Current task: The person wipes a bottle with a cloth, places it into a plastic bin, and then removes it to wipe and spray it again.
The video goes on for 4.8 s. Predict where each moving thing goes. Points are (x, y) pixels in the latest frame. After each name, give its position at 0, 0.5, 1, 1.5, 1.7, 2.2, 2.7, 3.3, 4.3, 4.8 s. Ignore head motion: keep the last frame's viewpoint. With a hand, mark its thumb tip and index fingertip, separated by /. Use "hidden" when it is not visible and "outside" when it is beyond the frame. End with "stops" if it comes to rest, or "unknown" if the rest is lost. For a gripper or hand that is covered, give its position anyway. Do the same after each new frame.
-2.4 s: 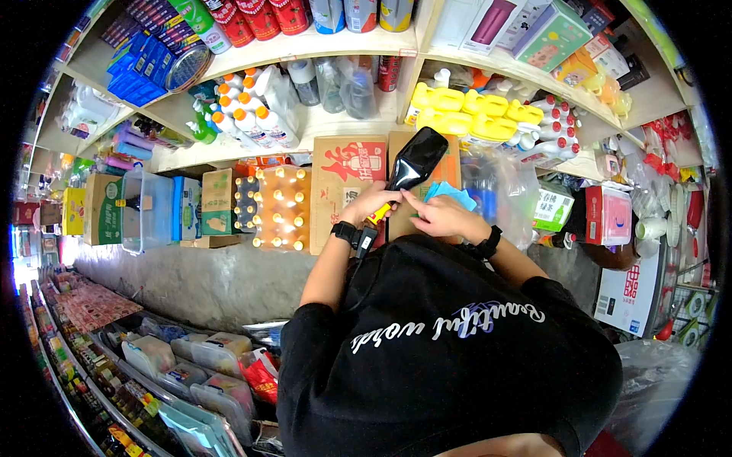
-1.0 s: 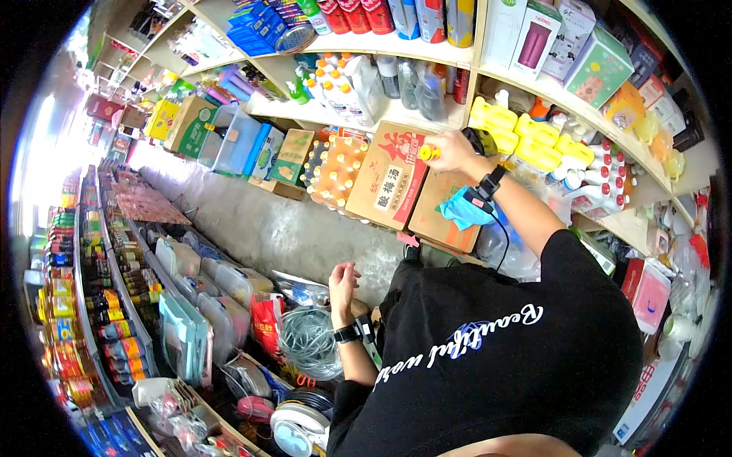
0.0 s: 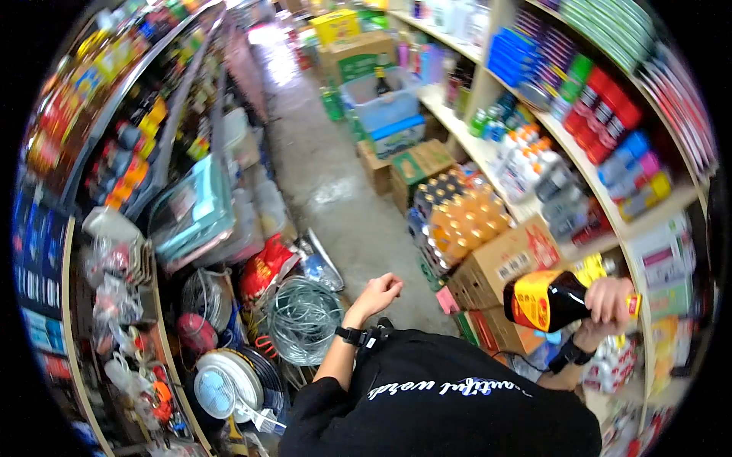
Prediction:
dark sauce bottle with yellow cap: (554, 300) (442, 204) (357, 125) (314, 102) (301, 99) (298, 92) (319, 72) (362, 90) (363, 96) (364, 97)
left hand: (401, 284)/(398, 285) (369, 226)/(371, 205) (344, 138)/(334, 108) (297, 109)/(300, 86) (287, 98)/(294, 79) (296, 90)/(295, 81) (316, 70)/(319, 58) (287, 78)/(289, 79) (289, 93)/(289, 97) (279, 96)/(279, 100)
right hand: (620, 306)/(616, 311) (469, 152)/(481, 165) (340, 63)/(351, 66) (284, 58)/(294, 59) (276, 58)/(284, 57) (284, 52)/(289, 52) (316, 37)/(321, 40) (347, 73)/(352, 73) (354, 82)/(360, 79) (377, 78)/(391, 77)

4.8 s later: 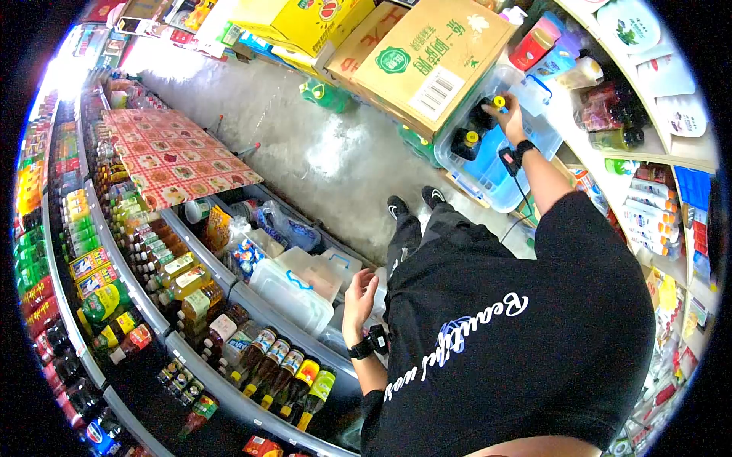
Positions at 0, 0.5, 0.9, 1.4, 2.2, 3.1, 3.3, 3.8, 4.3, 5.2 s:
dark sauce bottle with yellow cap: (465, 143) (465, 143) (465, 143) (465, 143) (476, 119) (514, 103) stops
dark sauce bottle with yellow cap: (485, 114) (499, 115) (570, 156) (566, 321) (567, 360) (553, 359) (556, 359) (552, 359) (550, 364) (591, 380)
left hand: (376, 278)/(368, 270) (365, 279)/(357, 272) (350, 239)/(346, 231) (468, 165)/(450, 147) (482, 107)/(473, 101) (456, 155)/(440, 170) (450, 150)/(448, 155) (441, 156)/(440, 160) (451, 180)/(428, 185) (607, 324)/(610, 316)
right hand: (484, 107)/(502, 93) (515, 86)/(516, 94) (597, 148)/(600, 152) (594, 359)/(591, 361) (580, 388)/(576, 390) (569, 388)/(565, 389) (571, 386)/(568, 387) (568, 389)/(565, 390) (563, 395)/(560, 395) (600, 402)/(596, 405)

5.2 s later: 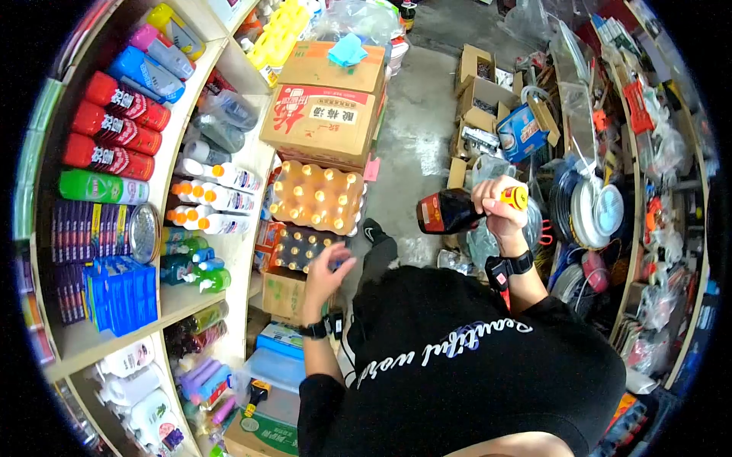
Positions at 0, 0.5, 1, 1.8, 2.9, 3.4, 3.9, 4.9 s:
dark sauce bottle with yellow cap: (455, 210) (383, 96) (330, 42) (315, 97) (308, 88) stops
blue cloth: (347, 50) (347, 50) (347, 50) (347, 50) (353, 55) (341, 37) (329, 76) (314, 137)
left hand: (353, 261)/(343, 245) (369, 131)/(345, 102) (346, 98)/(334, 102) (324, 140)/(315, 149) (299, 147)/(299, 155) (318, 102)/(315, 105) (321, 92)/(324, 94) (285, 132)/(285, 145)
right hand: (488, 203)/(496, 204) (384, 65)/(393, 60) (322, 10)/(326, 9) (312, 128)/(308, 129) (352, 41)/(348, 35) (343, 23)/(343, 20) (304, 42)/(303, 62) (297, 77)/(287, 71)

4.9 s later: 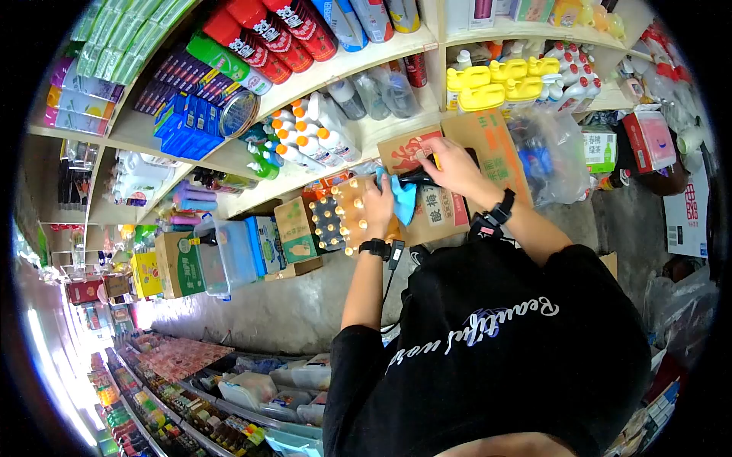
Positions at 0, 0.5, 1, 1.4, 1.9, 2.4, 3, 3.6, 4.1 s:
dark sauce bottle with yellow cap: (432, 171) (440, 165) (441, 169) (444, 166) (446, 163) (420, 173) (423, 177) (478, 168) (473, 170)
blue cloth: (400, 198) (397, 197) (390, 193) (380, 196) (457, 197) (464, 153) (443, 174) (463, 175) (461, 176)
left hand: (382, 175)/(377, 179) (383, 170)/(383, 176) (386, 181)/(378, 179) (374, 187)/(370, 184) (429, 198)/(417, 175) (401, 189)/(389, 177) (403, 193)/(398, 182) (442, 191)/(431, 181) (435, 195)/(427, 188)
right hand: (425, 162)/(427, 146) (500, 166)/(507, 157) (503, 172)/(509, 160) (472, 167)/(473, 152) (470, 178)/(476, 184) (491, 135)/(491, 145) (429, 158)/(444, 152) (471, 157)/(477, 149) (466, 158)/(474, 152)

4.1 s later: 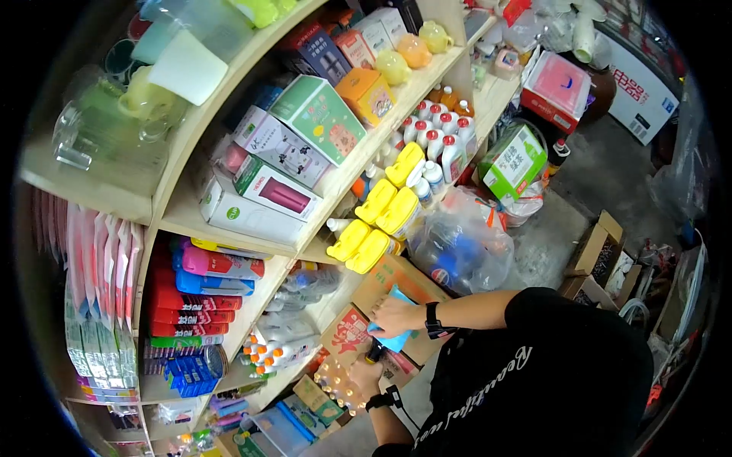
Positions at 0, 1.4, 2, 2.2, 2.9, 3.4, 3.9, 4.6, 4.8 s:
left hand: (376, 361)/(369, 357) (374, 357)/(368, 356) (379, 361)/(369, 354) (343, 365)/(348, 355) (335, 360)/(342, 349) stops
right hand: (374, 332)/(381, 318) (371, 326)/(368, 310) (375, 326)/(368, 310) (372, 325)/(362, 305) (367, 335)/(365, 318) (367, 341)/(375, 327) (367, 350)/(378, 333) (366, 357)/(379, 339) (363, 358)/(379, 342)

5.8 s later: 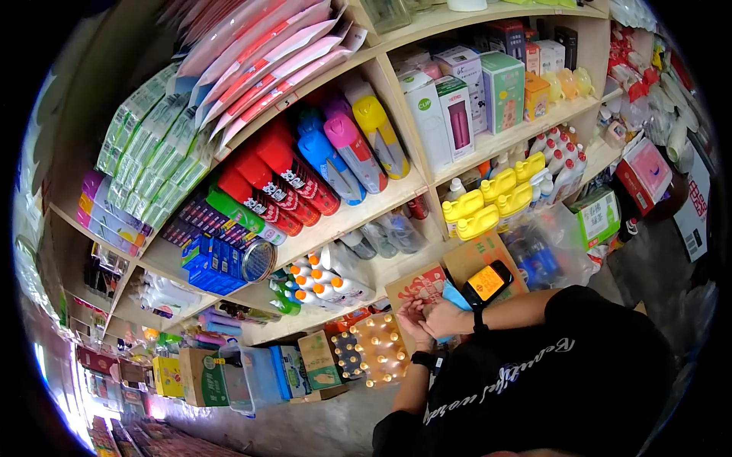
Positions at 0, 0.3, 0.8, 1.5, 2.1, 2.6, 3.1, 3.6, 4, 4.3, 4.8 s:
dark sauce bottle with yellow cap: (483, 286) (483, 286) (483, 286) (483, 286) (483, 286) (483, 286) (483, 286) (483, 286) (483, 297) (476, 297) (469, 299)
blue cloth: (454, 300) (452, 304) (450, 323) (477, 299) (491, 292) (498, 283) stops
left hand: (395, 315)/(410, 302) (395, 315)/(411, 301) (396, 312)/(413, 301) (403, 310)/(418, 303) (408, 307)/(423, 300) (407, 306)/(422, 300) (412, 307)/(426, 302) (428, 300)/(433, 303) (449, 316)/(445, 323) (452, 319)/(442, 329) (456, 317)/(447, 326)
right hand: (424, 326)/(436, 323) (425, 330)/(438, 320) (433, 329)/(438, 311) (458, 317)/(453, 288) (480, 303)/(476, 277) (481, 293)/(481, 270) (471, 290)/(479, 278) (469, 280)/(478, 276) (468, 272)/(481, 278) (471, 271)/(482, 277) (471, 269)/(479, 265)

